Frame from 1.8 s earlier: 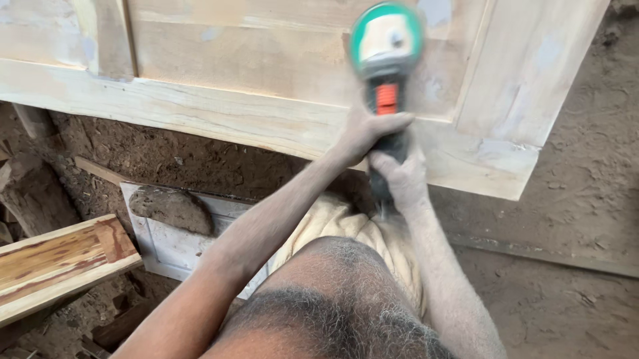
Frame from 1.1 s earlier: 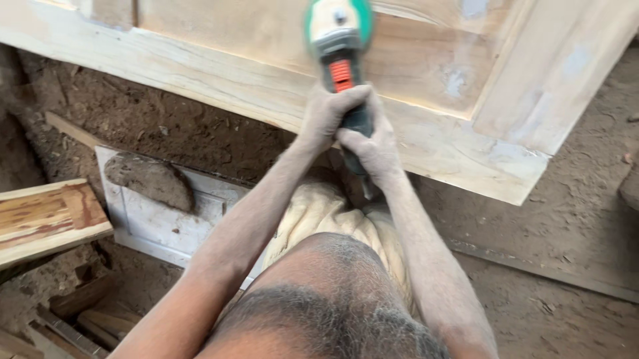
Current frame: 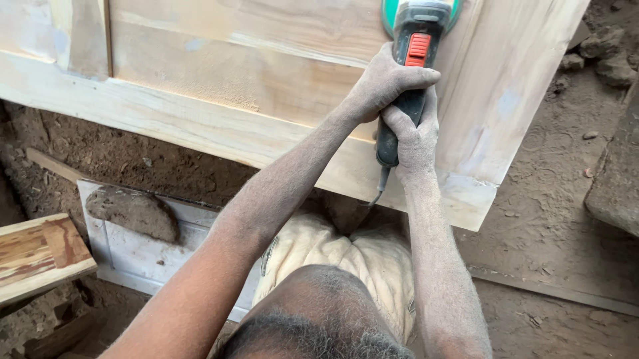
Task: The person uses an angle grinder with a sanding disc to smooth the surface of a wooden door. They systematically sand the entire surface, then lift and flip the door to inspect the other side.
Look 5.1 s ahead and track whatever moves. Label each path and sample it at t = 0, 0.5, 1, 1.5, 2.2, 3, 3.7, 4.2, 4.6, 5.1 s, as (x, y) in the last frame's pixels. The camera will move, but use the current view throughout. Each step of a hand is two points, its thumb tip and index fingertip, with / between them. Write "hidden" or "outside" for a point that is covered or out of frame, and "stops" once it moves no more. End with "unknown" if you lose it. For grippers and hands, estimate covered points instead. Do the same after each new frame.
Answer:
angle grinder with green sanding disc: (415, 55) (383, 36) (407, 56) (386, 52) (315, 29) outside outside (356, 15) (296, 42) (364, 60)
left hand: (435, 76)/(419, 64) (405, 52)/(392, 44) (427, 77)/(410, 64) (407, 75)/(397, 62) (338, 49)/(330, 39) (429, 19)/(417, 17) (449, 11)/(436, 9) (376, 35)/(369, 32) (321, 58)/(315, 49) (380, 86)/(362, 64)
right hand: (389, 108)/(415, 73) (369, 94)/(395, 47) (390, 117)/(411, 79) (367, 110)/(388, 76) (311, 90)/(332, 49) (385, 57)/(408, 19) (398, 47)/(418, 14) (339, 76)/(354, 42) (300, 101)/(317, 65) (338, 117)/(357, 90)

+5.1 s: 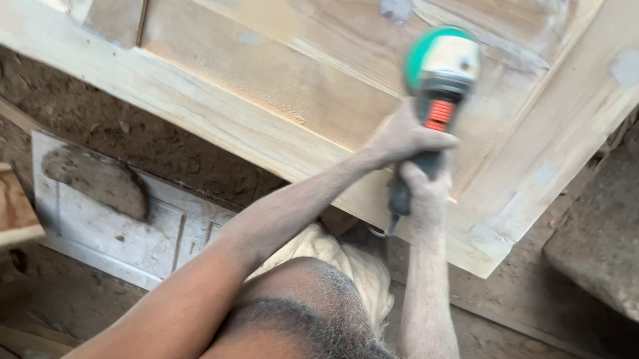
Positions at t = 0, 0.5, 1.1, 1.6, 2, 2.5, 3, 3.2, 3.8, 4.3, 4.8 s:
angle grinder with green sanding disc: (437, 112) (485, 107) (493, 103) (375, 118) (434, 170) (278, 85) outside (235, 22) (315, 187) (243, 262) (172, 271)
left hand: (448, 141)/(425, 109) (493, 137)/(475, 118) (499, 134)/(483, 120) (395, 145)/(381, 121) (441, 195)/(416, 157) (301, 100)/(285, 87) outside (262, 40)/(259, 31) (326, 204)/(345, 181) (240, 312)/(253, 253) (148, 342)/(171, 292)
right hand: (403, 162)/(421, 138) (447, 155)/(465, 133) (452, 152)/(473, 126) (363, 175)/(387, 138) (394, 211)/(415, 187) (270, 140)/(281, 114) (177, 41)/(190, 15) (216, 84)/(229, 59) (288, 249)/(308, 206) (270, 313)/(294, 256) (234, 317)/(237, 268)

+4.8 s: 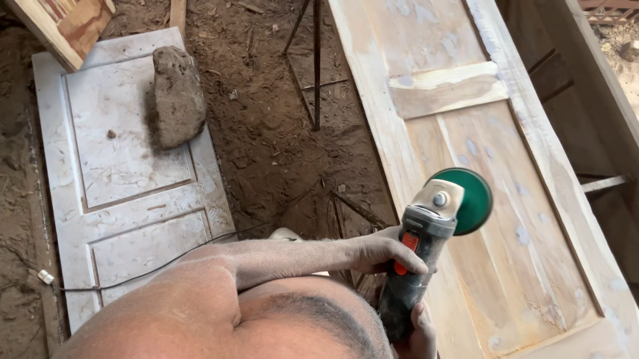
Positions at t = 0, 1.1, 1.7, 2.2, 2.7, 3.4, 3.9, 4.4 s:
angle grinder with green sanding disc: (423, 244) outside outside outside outside outside outside outside
left hand: (423, 270)/(436, 256) (385, 318)/(392, 300) (276, 285)/(265, 279) (370, 266)/(365, 249) (428, 331)/(425, 306) outside/(474, 344) outside/(459, 328) outside/(464, 331)
right hand: (420, 304)/(398, 277) outside outside outside outside outside outside outside

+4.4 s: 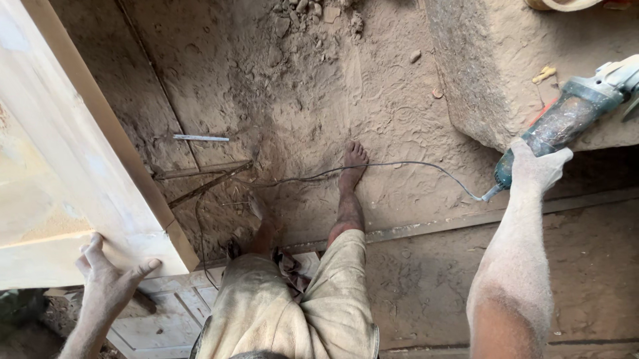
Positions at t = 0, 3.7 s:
left hand: (158, 265)/(91, 238) (157, 315)/(165, 303)

